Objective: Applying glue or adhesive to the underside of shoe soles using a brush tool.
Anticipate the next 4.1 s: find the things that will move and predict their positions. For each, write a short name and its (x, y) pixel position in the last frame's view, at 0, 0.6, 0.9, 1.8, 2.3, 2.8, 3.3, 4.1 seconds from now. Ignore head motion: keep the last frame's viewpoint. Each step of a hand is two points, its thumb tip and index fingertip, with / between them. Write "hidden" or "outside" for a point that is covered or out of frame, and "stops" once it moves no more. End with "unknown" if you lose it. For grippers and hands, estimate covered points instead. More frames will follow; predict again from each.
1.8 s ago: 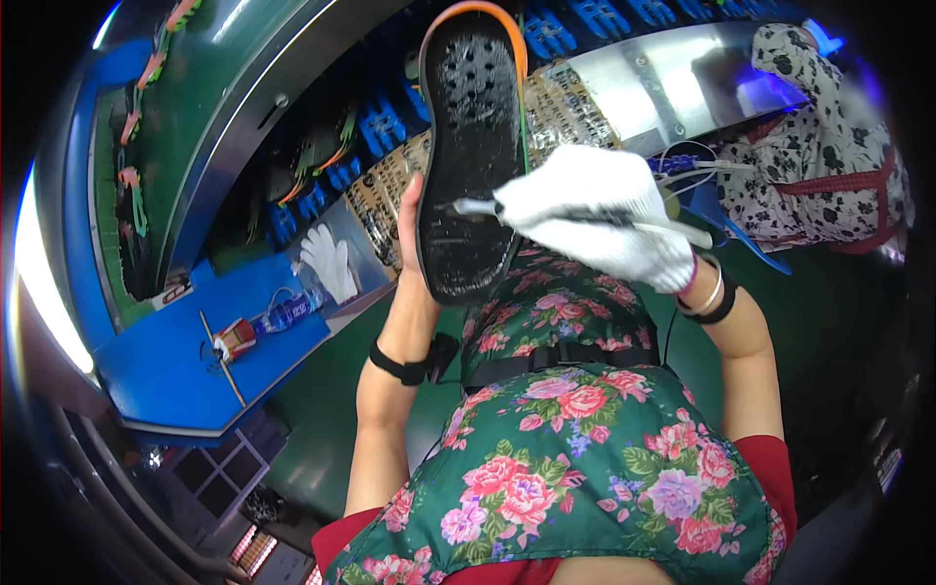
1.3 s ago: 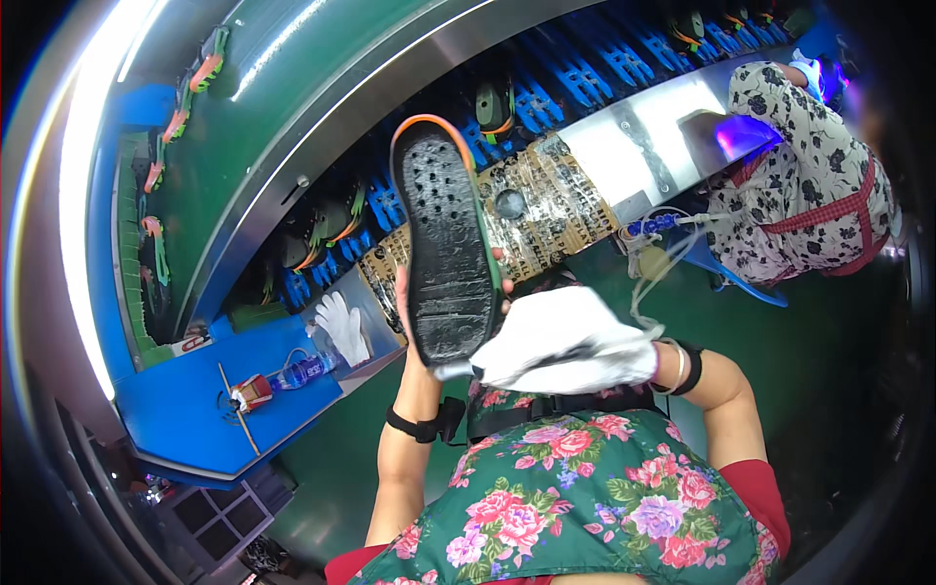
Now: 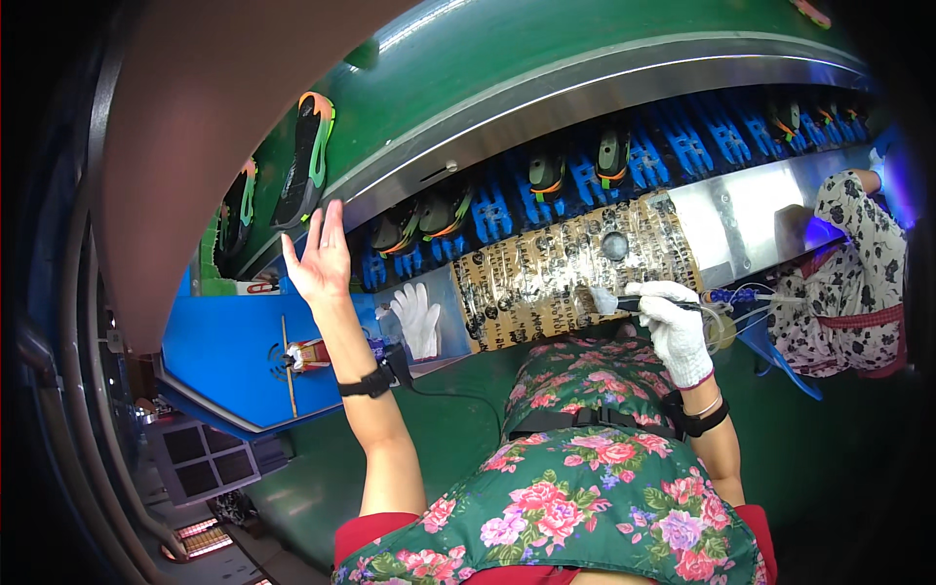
glue brush with feed tube: (632, 303) (636, 301) (653, 307) (774, 368) (764, 305) (732, 269) (666, 267) (617, 285)
black sole with orange-green trim: (304, 161) (295, 139) stops
black sole with orange-green trim: hidden hidden hidden outside (601, 12) (533, 131) (601, 260) (594, 272)
left hand: (277, 235)/(320, 205) (299, 171)/(229, 186) (347, 150)/(293, 124) outside (557, 41)/(546, 45) (540, 153)/(546, 145) (539, 261)/(601, 237) (534, 285)/(590, 256)
right hand: (647, 305)/(641, 289) (650, 304)/(645, 288) (665, 312)/(658, 298) (776, 380)/(788, 373) (769, 315)/(769, 300) (743, 285)/(738, 260) (682, 291)/(681, 264) (618, 293)/(609, 265)

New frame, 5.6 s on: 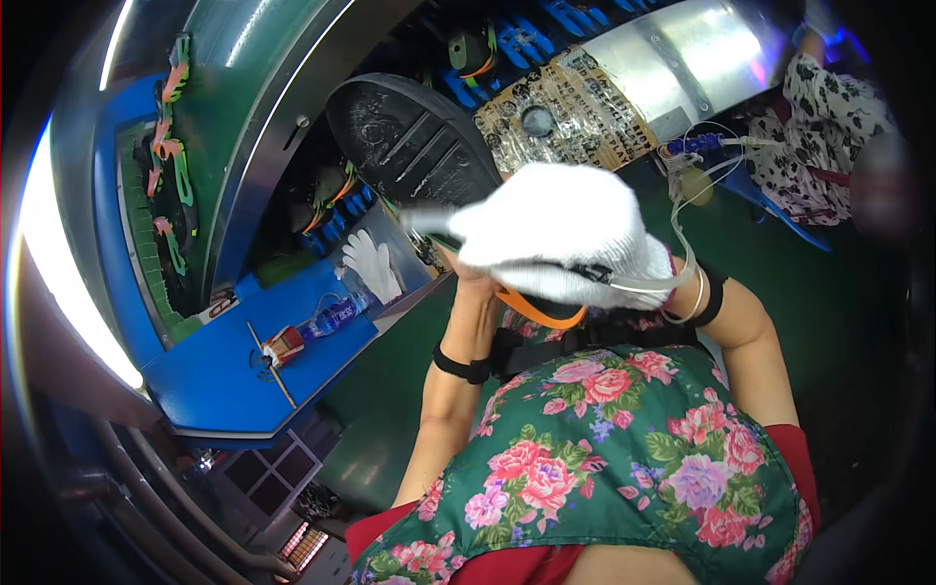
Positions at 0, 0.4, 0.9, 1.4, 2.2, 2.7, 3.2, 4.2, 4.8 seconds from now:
glue brush with feed tube: (497, 246) (510, 231) (528, 276) (550, 248) (562, 254) (570, 256) (571, 269) (594, 272) (604, 263)
black sole with orange-green trim: (446, 197) (439, 195) (437, 183) (420, 176) (415, 155) (404, 145) (410, 135) (417, 148) (416, 150)
left hand: (428, 214)/(493, 172) (413, 215)/(506, 177) (366, 215)/(480, 166) (354, 218)/(460, 155) (345, 200)/(471, 139) (347, 189)/(460, 129) (335, 197)/(472, 123) (413, 156)/(478, 133) (406, 160)/(476, 137)
right hand: (500, 266)/(471, 248) (512, 266)/(484, 248) (526, 294)/(504, 276) (550, 270)/(537, 248) (566, 271)/(556, 258) (574, 276)/(567, 263) (568, 290)/(555, 274) (595, 292)/(586, 277) (599, 277)/(597, 269)

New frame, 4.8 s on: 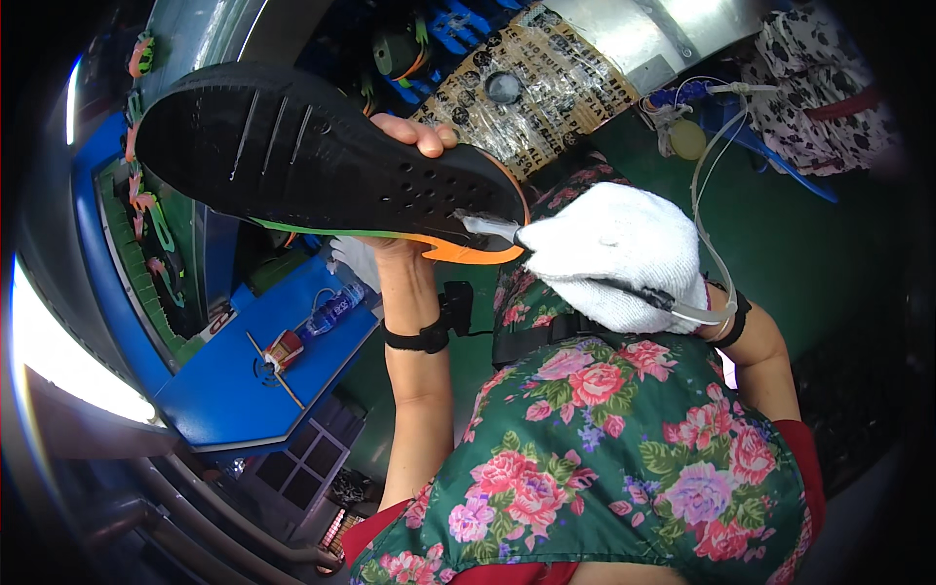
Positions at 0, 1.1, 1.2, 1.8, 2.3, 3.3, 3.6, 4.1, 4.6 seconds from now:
glue brush with feed tube: (556, 256) (521, 261) (521, 260) (529, 257) (540, 137) (532, 108) (482, 145) (505, 125) (498, 244)
black sole with orange-green trim: (333, 165) (433, 135) (438, 135) (493, 150) (481, 149) (486, 133) (492, 129) (438, 134) (419, 126)
left hand: (327, 177)/(396, 135) (319, 132)/(472, 93) (322, 130)/(475, 93) (415, 99)/(497, 112) (440, 142)/(495, 123) (419, 169)/(507, 116) (432, 169)/(521, 117) (398, 166)/(482, 96) (370, 160)/(463, 80)
right hand: (554, 270)/(544, 266) (542, 301)/(517, 302) (538, 293)/(509, 296) (537, 287)/(513, 291) (520, 155)/(496, 139) (556, 163)/(510, 129) (509, 194)/(447, 168) (511, 192)/(475, 166) (497, 255)/(463, 248)

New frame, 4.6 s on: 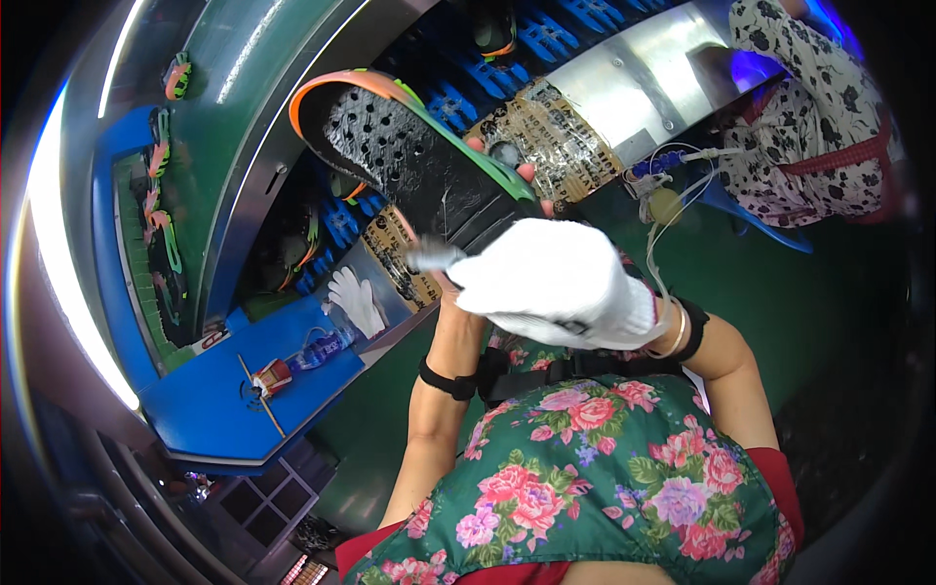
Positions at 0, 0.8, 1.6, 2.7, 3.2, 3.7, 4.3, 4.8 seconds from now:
glue brush with feed tube: (497, 285) (526, 274) (505, 293) (523, 127) (588, 246) (581, 215) (561, 208) (554, 217)
black sole with orange-green trim: (436, 183) (417, 199) (434, 206) (477, 213) (342, 260) (286, 318) (169, 251) (173, 228)
left hand: (390, 207)/(476, 147) (357, 227)/(464, 145) (354, 198)/(473, 157) (434, 221)/(513, 201) (317, 302)/(375, 237) (277, 364)/(299, 293) (189, 305)/(205, 234) (202, 257)/(167, 293)
right hand: (496, 295)/(469, 285) (522, 308)/(504, 295) (521, 331)/(491, 325) (520, 165)/(493, 152) (620, 244)/(618, 226) (604, 211)/(593, 194) (580, 206)/(566, 190) (569, 214)/(556, 197)

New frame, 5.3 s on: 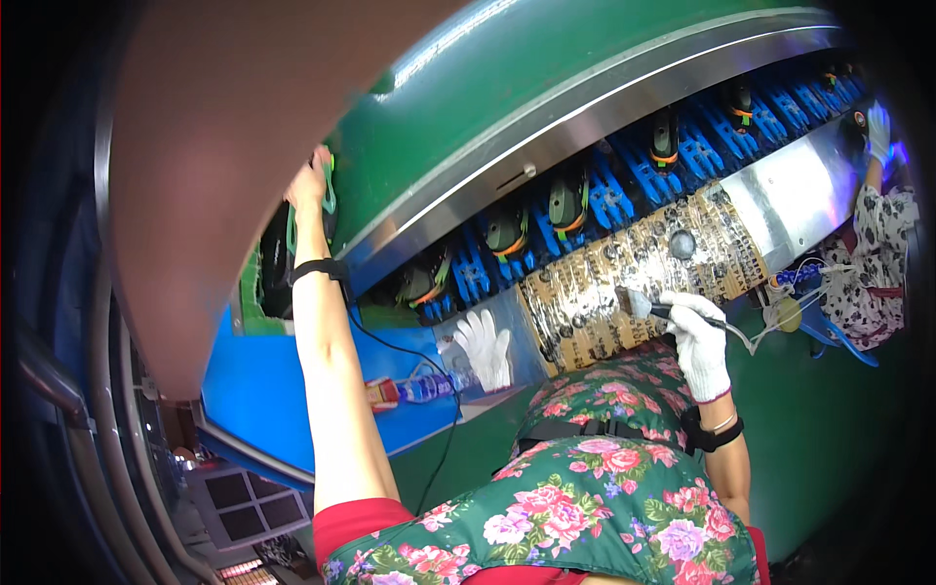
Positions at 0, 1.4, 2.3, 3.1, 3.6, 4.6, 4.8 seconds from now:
glue brush with feed tube: (665, 310) (692, 318) (780, 308) (800, 284) (753, 248) (691, 188) (685, 230)
black sole with orange-green trim: (319, 205) (298, 225) (298, 225) (298, 225) (298, 225) hidden hidden
black sole with orange-green trim: hidden hidden outside (570, 45) (627, 187) (675, 263) (676, 262)
left hand: (316, 156)/(306, 151) (447, 151)/(418, 115) (654, 9)/outside (548, 112)/(530, 101) (609, 224)/(633, 214) (596, 278)/(678, 237) (598, 268)/(681, 231)
right hand: (679, 316)/(675, 300) (703, 323)/(700, 306) (790, 322)/(791, 303) (811, 291)/(804, 272) (775, 271)/(761, 238) (700, 257)/(689, 233) (701, 250)/(689, 223)

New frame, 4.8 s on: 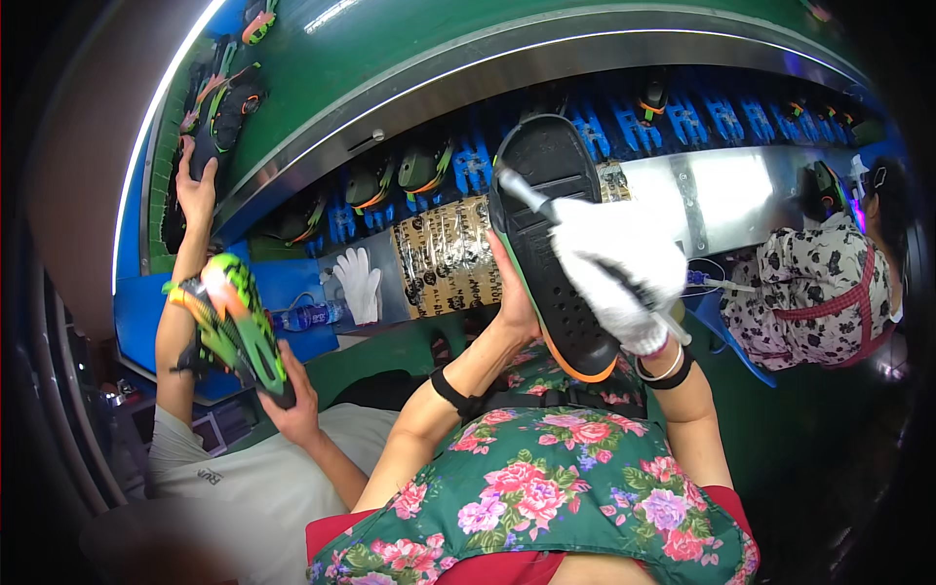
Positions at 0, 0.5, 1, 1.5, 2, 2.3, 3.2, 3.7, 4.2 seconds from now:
glue brush with feed tube: (567, 227) (636, 180) (604, 183) (604, 190) (584, 246) (582, 265) (591, 292) (589, 314) (597, 305)
black sole with orange-green trim: (553, 246) (574, 235) (583, 202) (555, 201) (546, 215) (541, 223) (531, 209) (536, 206) (536, 201)
left hand: (480, 231)/(567, 213) (345, 87)/(363, 48) (411, 128)/(455, 105) (500, 198)/(571, 191) (475, 215)/(558, 206) (474, 222)/(566, 221) (446, 202)/(557, 206) (436, 204)/(555, 203) (453, 195)/(555, 201)
right hand: (578, 246)/(572, 222) (610, 228)/(605, 201) (613, 216)/(604, 185) (606, 230)/(607, 194) (589, 277)/(581, 250) (580, 298)/(567, 280) (583, 314)/(583, 297) (586, 331)/(588, 314) (595, 323)/(597, 312)

